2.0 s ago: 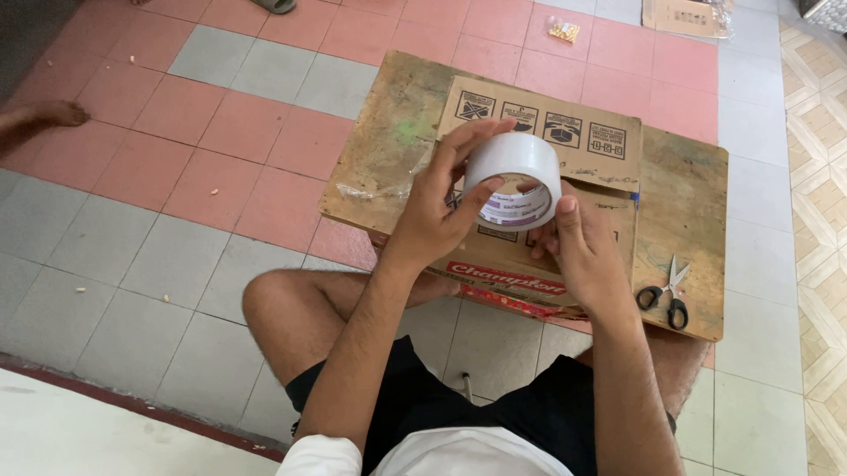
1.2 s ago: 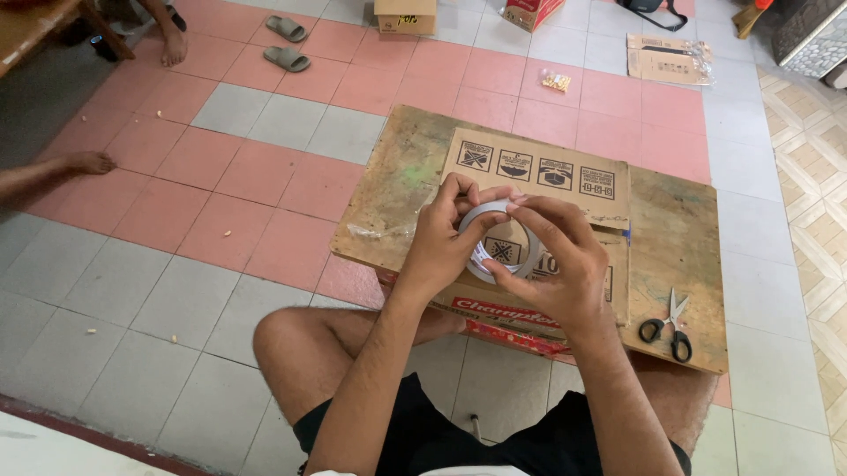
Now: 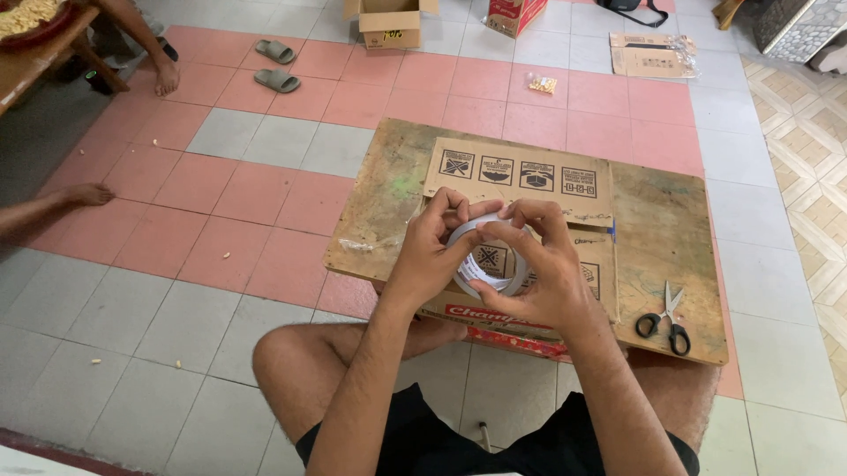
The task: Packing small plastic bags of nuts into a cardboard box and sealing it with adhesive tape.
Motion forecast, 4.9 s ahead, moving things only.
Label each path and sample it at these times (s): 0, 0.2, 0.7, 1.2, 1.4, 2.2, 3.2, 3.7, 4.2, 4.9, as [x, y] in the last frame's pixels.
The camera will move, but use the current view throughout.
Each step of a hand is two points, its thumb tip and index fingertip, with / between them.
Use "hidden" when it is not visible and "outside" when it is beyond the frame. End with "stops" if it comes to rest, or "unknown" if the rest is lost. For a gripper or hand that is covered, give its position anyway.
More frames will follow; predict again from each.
left hand: [495, 229]/[469, 222] [494, 230]/[468, 222] [495, 229]/[469, 224] [496, 231]/[469, 222] [494, 234]/[469, 226] [494, 236]/[464, 231] [470, 224]/[434, 220] [472, 232]/[441, 222] [494, 246]/[458, 233] [484, 249]/[444, 241]
right hand: [472, 280]/[484, 230] [475, 276]/[482, 233] [485, 268]/[500, 221] [487, 263]/[493, 225] [488, 263]/[492, 227] [473, 283]/[500, 218] [469, 289]/[488, 219] [474, 278]/[496, 228] [468, 293]/[507, 239] [477, 278]/[511, 225]

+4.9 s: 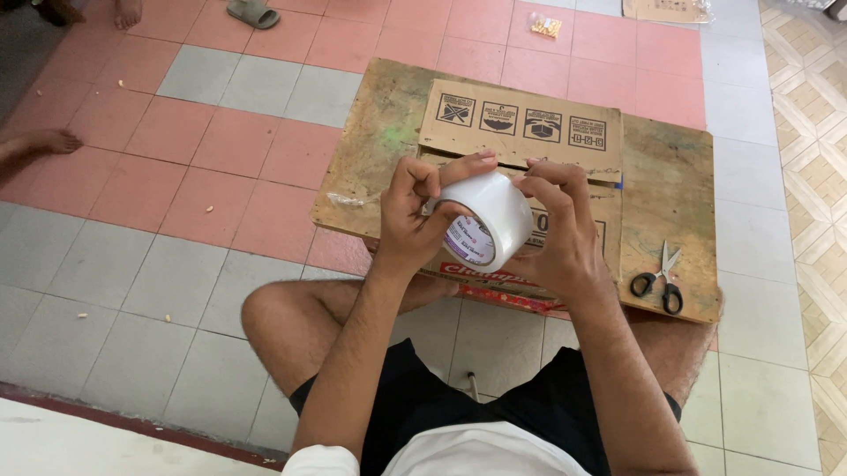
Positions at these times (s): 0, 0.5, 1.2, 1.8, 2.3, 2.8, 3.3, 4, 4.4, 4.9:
roll of clear adhesive tape: [484, 222] [488, 222] [487, 220] [492, 224] [491, 223] [487, 219] [491, 218] [485, 208] [482, 204] [488, 216]
left hand: [487, 204]/[442, 195] [490, 201]/[451, 195] [480, 204]/[442, 196] [497, 209]/[457, 203] [498, 205]/[459, 199] [493, 197]/[451, 191] [497, 197]/[454, 193] [484, 185]/[451, 187] [478, 176]/[442, 183] [493, 189]/[455, 188]
right hand: [476, 235]/[516, 178] [475, 239]/[518, 190] [481, 228]/[536, 220] [492, 220]/[526, 221] [492, 222]/[528, 219] [492, 224]/[536, 218] [486, 227]/[534, 210] [470, 233]/[517, 199] [464, 227]/[518, 202] [471, 236]/[512, 206]

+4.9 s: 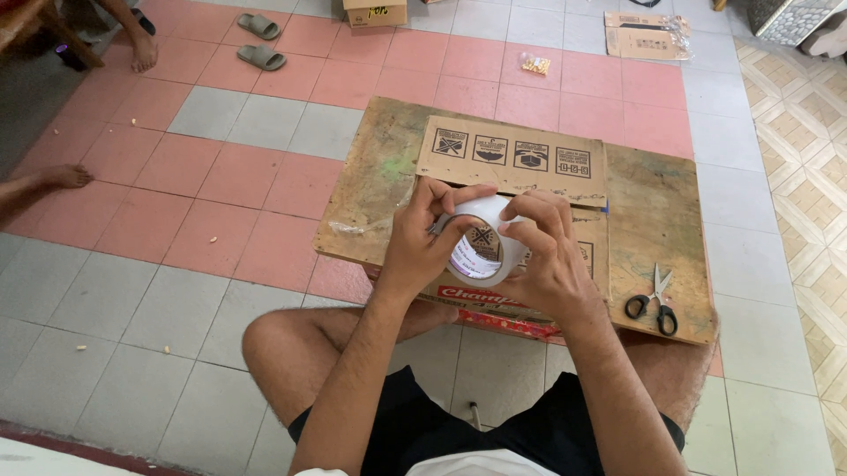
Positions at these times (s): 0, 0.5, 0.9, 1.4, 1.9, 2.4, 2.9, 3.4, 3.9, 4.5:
left hand: [485, 215]/[450, 215] [485, 214]/[452, 213] [475, 204]/[442, 206] [484, 216]/[454, 211] [484, 217]/[453, 212] [489, 218]/[456, 211] [487, 219]/[456, 216] [486, 222]/[455, 217] [486, 224]/[454, 219] [494, 231]/[459, 229]
right hand: [466, 260]/[503, 230] [466, 270]/[498, 237] [464, 267]/[485, 200] [512, 219]/[502, 218] [520, 211]/[501, 214] [474, 262]/[496, 221] [501, 231]/[516, 245] [509, 232]/[512, 222] [518, 222]/[506, 221] [534, 227]/[538, 254]

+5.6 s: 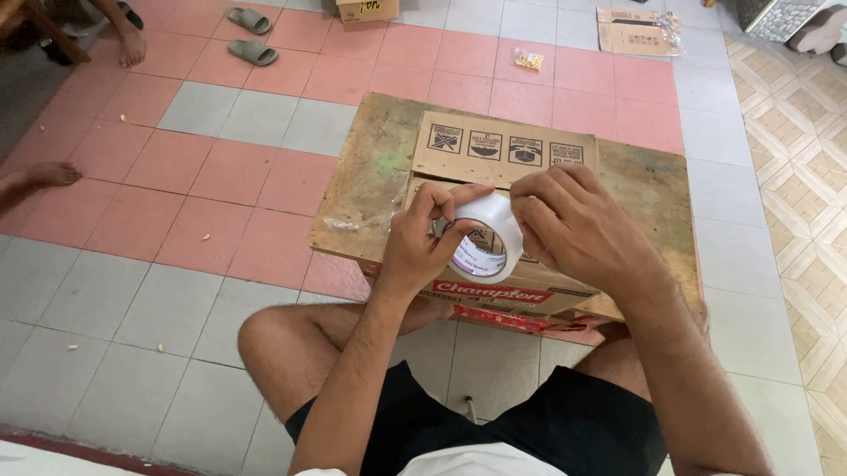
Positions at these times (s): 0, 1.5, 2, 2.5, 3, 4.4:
left hand: [484, 220]/[449, 221] [477, 221]/[442, 223] [468, 213]/[436, 214] [468, 214]/[437, 219] [466, 211]/[437, 217] [479, 209]/[446, 215]
right hand: [515, 218]/[521, 213] [523, 228]/[522, 223] [533, 221]/[526, 205] [500, 227]/[495, 220] [518, 223]/[513, 221] [483, 220]/[493, 217]

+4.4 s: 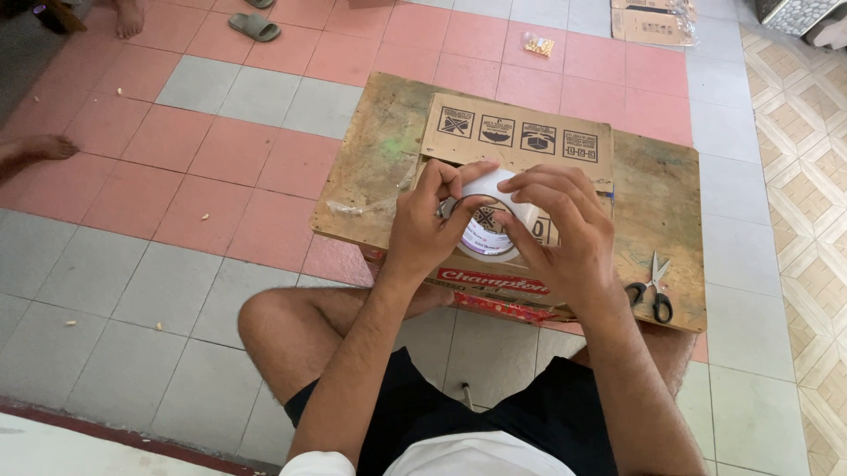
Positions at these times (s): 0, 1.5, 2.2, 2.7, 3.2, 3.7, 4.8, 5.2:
roll of clear adhesive tape: [491, 216] [489, 214] [487, 220] [482, 216] [483, 206] [477, 205] stops
left hand: [491, 196]/[456, 201] [489, 190]/[453, 195] [485, 190]/[449, 191] [485, 180]/[450, 182] [481, 173]/[451, 176] stops
right hand: [496, 207]/[507, 204] [528, 197]/[520, 182] [516, 197]/[507, 195] [499, 185]/[495, 182] [510, 179]/[509, 183] [511, 198]/[507, 166] [530, 188]/[522, 182] [506, 194]/[501, 184]

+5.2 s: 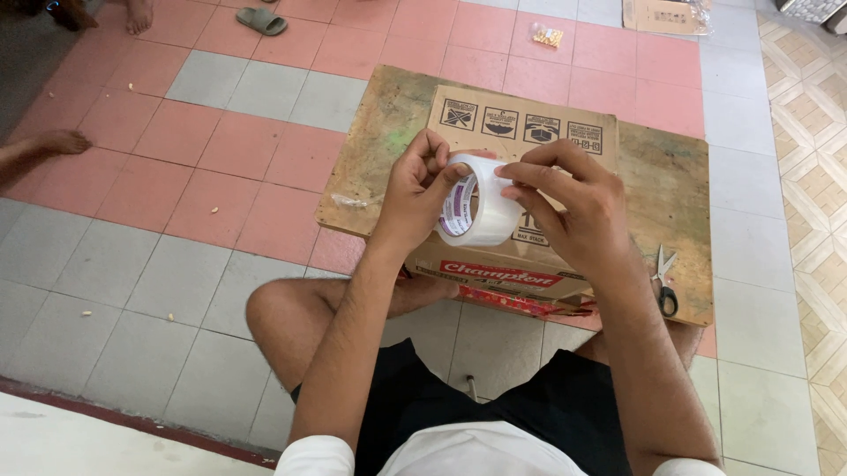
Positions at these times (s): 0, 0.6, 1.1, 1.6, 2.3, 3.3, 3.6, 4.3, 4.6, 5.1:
roll of clear adhesive tape: [478, 201] [479, 194] [479, 187] [482, 188] [478, 182] [480, 183] [483, 190] [475, 177] stops
left hand: [484, 160]/[454, 164] [478, 159]/[453, 164] [481, 152]/[454, 161] [466, 152]/[446, 157] [459, 149]/[437, 158] [463, 149]/[440, 157] [469, 156]/[445, 161] [457, 142]/[436, 154] stops
right hand: [507, 184]/[502, 174] [514, 180]/[512, 181] [518, 198]/[518, 201] [543, 182]/[540, 117] [511, 156]/[505, 159] [490, 149]/[483, 127] [486, 147]/[483, 141] [517, 176]/[508, 185] [523, 188]/[514, 194] [475, 196]/[499, 130]

